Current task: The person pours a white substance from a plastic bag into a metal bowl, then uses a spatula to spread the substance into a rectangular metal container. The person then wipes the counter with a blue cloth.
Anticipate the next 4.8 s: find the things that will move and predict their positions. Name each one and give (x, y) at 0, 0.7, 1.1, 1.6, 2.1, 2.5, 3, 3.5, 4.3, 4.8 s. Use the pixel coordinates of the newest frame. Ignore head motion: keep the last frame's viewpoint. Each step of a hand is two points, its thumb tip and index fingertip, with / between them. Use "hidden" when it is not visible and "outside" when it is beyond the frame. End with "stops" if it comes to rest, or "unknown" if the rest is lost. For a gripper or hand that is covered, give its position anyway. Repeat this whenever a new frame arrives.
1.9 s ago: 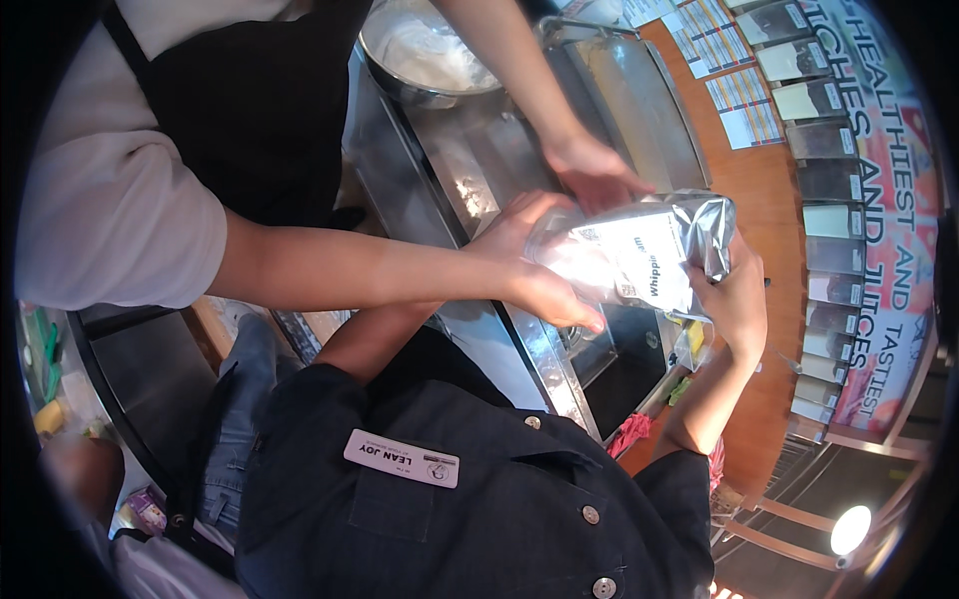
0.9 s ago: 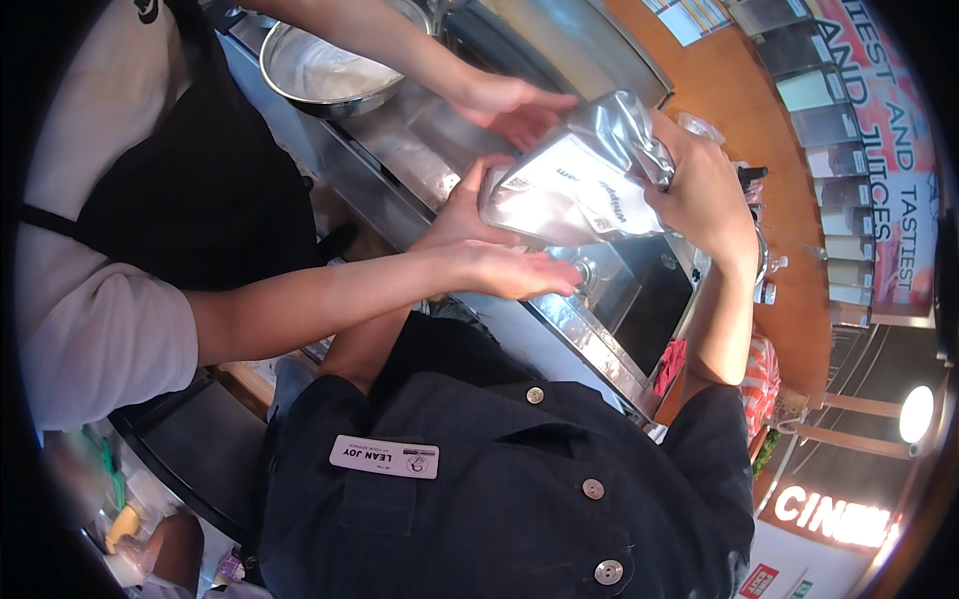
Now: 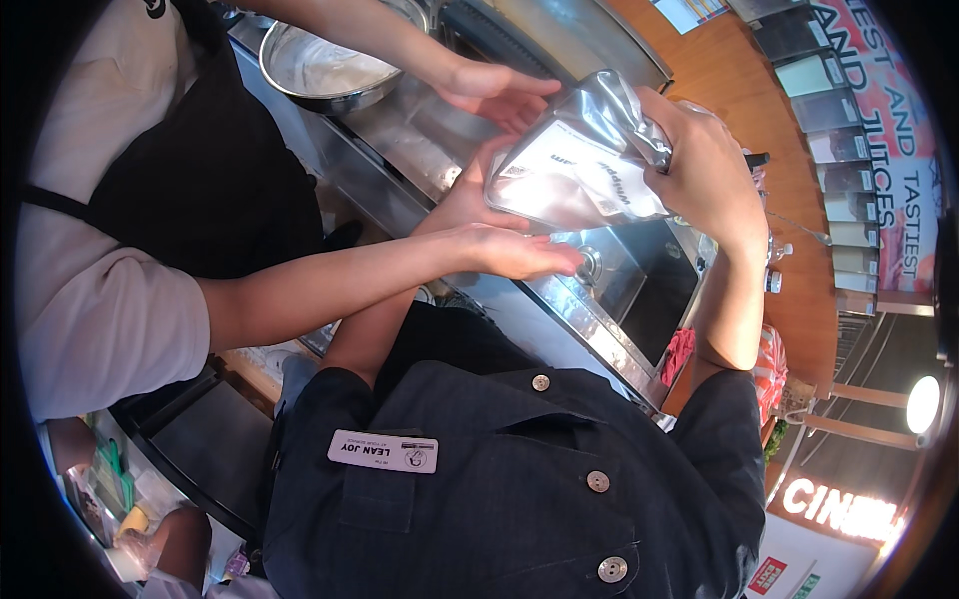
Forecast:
silver foil whipping cream bag: (584, 157) (597, 153) (612, 162) (625, 170) (626, 163) (641, 167) (656, 175) (674, 190) (685, 195) (718, 218)
clear rectangular plastic container: (506, 183) (506, 172) (512, 182) (524, 186) (530, 188) (537, 189) (534, 186) (535, 182) (539, 178) (564, 194)
left hand: (537, 227)/(526, 138) (565, 195)/(603, 209) (546, 212)/(537, 162) (555, 218)/(549, 170) (556, 211)/(541, 164) (558, 217)/(538, 160) (545, 208)/(533, 155) (541, 193)/(538, 155) (534, 168)/(547, 164) (559, 226)/(619, 232)
right hand: (663, 157)/(634, 106) (670, 157)/(648, 109) (685, 174)/(663, 115) (698, 175)/(681, 116) (698, 168)/(683, 108) (713, 175)/(707, 133) (722, 189)/(730, 162) (730, 216)/(743, 184) (733, 222)/(753, 193) (744, 237)/(776, 200)

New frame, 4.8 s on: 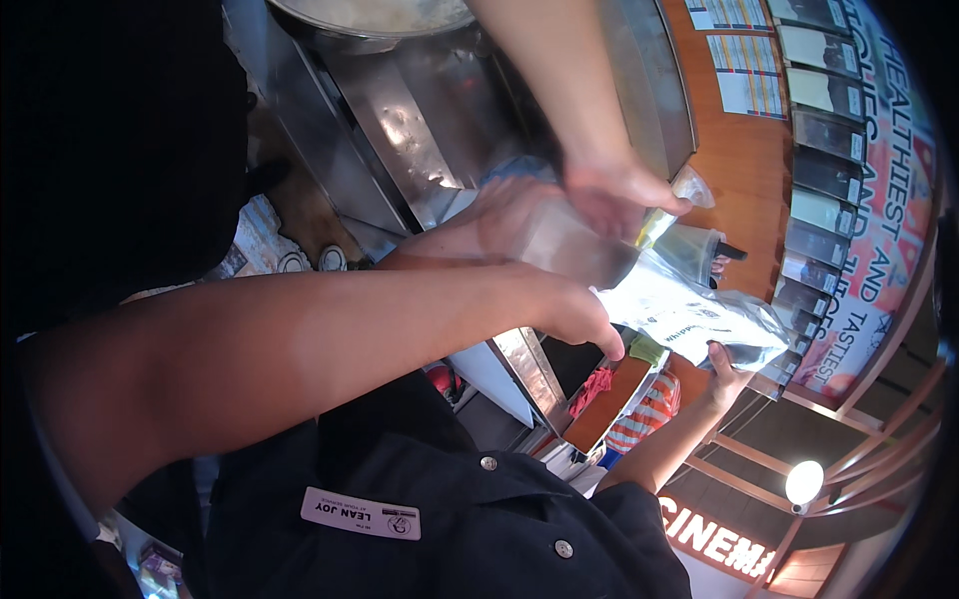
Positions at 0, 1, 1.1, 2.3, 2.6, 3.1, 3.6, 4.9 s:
silver foil whipping cream bag: (694, 314) (690, 307) (693, 309) (763, 198) (827, 95) outside outside outside
clear rectangular plastic container: (566, 247) (560, 249) (561, 250) (517, 207) (455, 100) (342, 5) outside outside
left hand: (548, 278)/(612, 312) (564, 295)/(627, 302) (565, 296)/(628, 303) (645, 190)/(653, 202) (430, 93)/outside outside outside outside
right hand: (714, 345)/(751, 320) (721, 334)/(757, 307) (723, 336)/(757, 310) (815, 257)/(848, 228) (873, 162)/(905, 126) unknown

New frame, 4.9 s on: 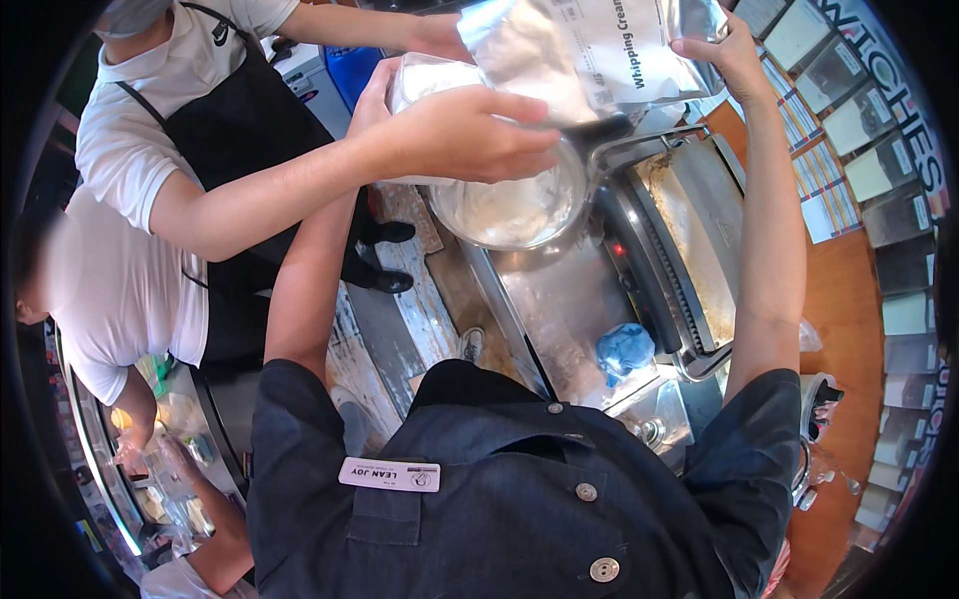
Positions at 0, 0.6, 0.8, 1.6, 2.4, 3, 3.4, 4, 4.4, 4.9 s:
silver foil whipping cream bag: (599, 52) (609, 50) (609, 59) (560, 68) (569, 131) (745, 211) (762, 508) (658, 462) stops
clear rectangular plastic container: (427, 108) (416, 126) (422, 124) (420, 132) (422, 175) (452, 138) (453, 124) (475, 122) (456, 136) (446, 157)
left hand: (496, 104)/(551, 120) (501, 125)/(554, 124) (500, 126)/(554, 123) (533, 137)/(578, 118) (434, 66)/(489, 82) (428, 145)/(420, 81) (428, 128)/(425, 57) (456, 135)/(416, 58) (457, 148)/(400, 74) (446, 162)/(398, 92)
right hand: (679, 47)/outside (691, 55)/(695, 25) (692, 65)/(699, 36) (579, 83)/(588, 35) (590, 144)/(617, 105) (806, 300)/(828, 281) (726, 550)/(732, 544) (684, 475)/(705, 489) (731, 458)/(747, 451) (720, 422)/(735, 408)

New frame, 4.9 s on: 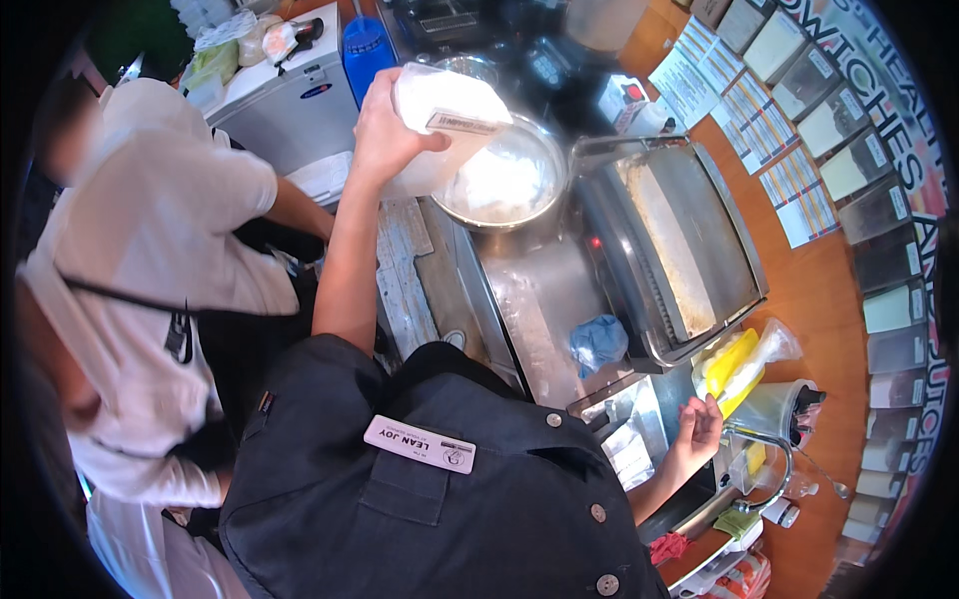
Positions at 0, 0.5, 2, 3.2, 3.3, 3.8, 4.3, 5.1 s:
clear rectangular plastic container: (442, 132) (433, 133) (429, 138) (433, 106) (439, 108) (525, 254) (547, 280) (542, 281)
left hand: (441, 135)/(410, 76) (444, 131)/(408, 72) (437, 143)/(414, 82) (432, 123)/(382, 77) (436, 129)/(389, 79) (505, 293)/(488, 203) (531, 315)/(531, 245) (529, 315)/(534, 236)
right hand: (692, 407)/(708, 394) (693, 408)/(708, 394) (698, 389)/(711, 375) (687, 379)/(703, 361) (674, 368)/(690, 347) (547, 345)/(606, 299) (534, 335)/(600, 317) (535, 347)/(598, 322)

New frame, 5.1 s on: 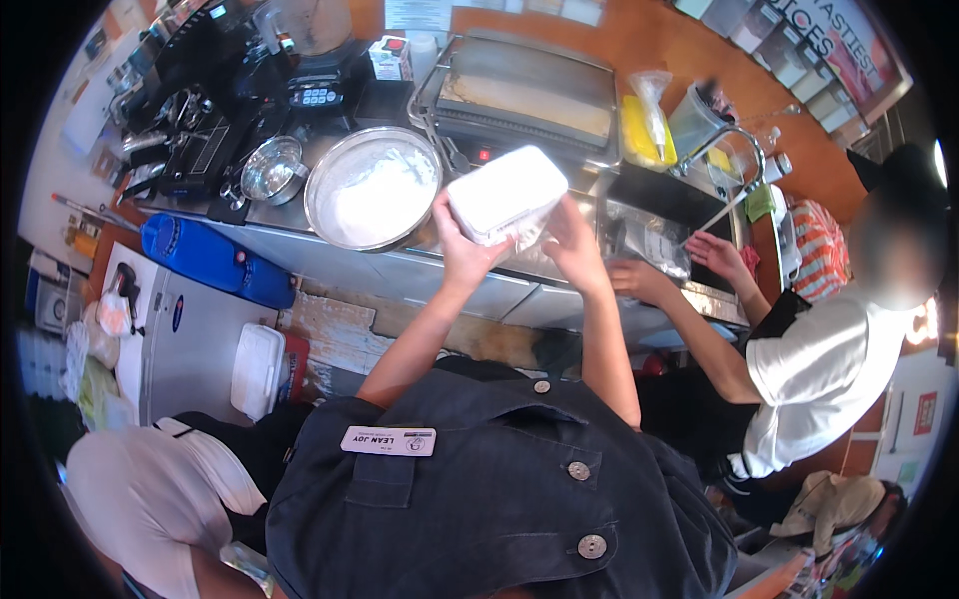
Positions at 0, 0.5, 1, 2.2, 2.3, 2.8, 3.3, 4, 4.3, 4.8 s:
dark rectangular lid: hidden hidden hidden hidden hidden hidden hidden (254, 176) (251, 193) (212, 139)
left hand: (519, 232)/(460, 187) (522, 239)/(483, 193) (522, 235)/(486, 184) (334, 332)/(309, 308) (320, 313)/(308, 304) (304, 329)/(293, 315) (288, 340)/(256, 331) (234, 328)/(216, 336) (207, 327)/(197, 324) (172, 258)/(163, 251)
right hand: (543, 247)/(554, 188) (545, 255)/(556, 203) (545, 251)/(562, 205) (503, 357)/(496, 337) (496, 346)/(497, 336) (454, 310)/(451, 294) (462, 84)/(481, 89) (256, 166)/(254, 163) (254, 179)/(252, 177) (225, 139)/(222, 128)

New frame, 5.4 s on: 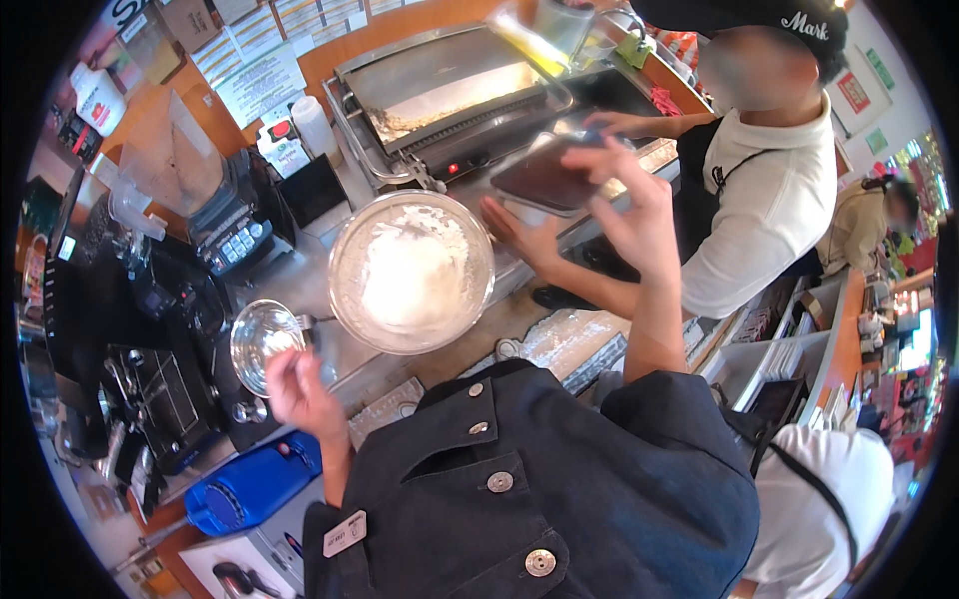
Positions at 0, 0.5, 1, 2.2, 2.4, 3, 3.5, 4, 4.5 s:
dark rectangular lid: (547, 174) (578, 126) (574, 94) (536, 127) (525, 159) (515, 176) (524, 164) stops
left hand: (306, 360)/(293, 349) (534, 169)/(516, 147) (515, 108)/(488, 102) (521, 127)/(504, 137) (509, 169)/(502, 179) (507, 186)/(492, 182) (514, 184)/(497, 180) (516, 181)/(497, 176) (515, 181)/(493, 172)
right hand: (594, 194)/(599, 180) (597, 149)/(598, 127) (591, 120)/(606, 108) (529, 102)/(524, 88) (511, 130)/(508, 116) (507, 150)/(507, 135) (514, 135)/(520, 131) stops

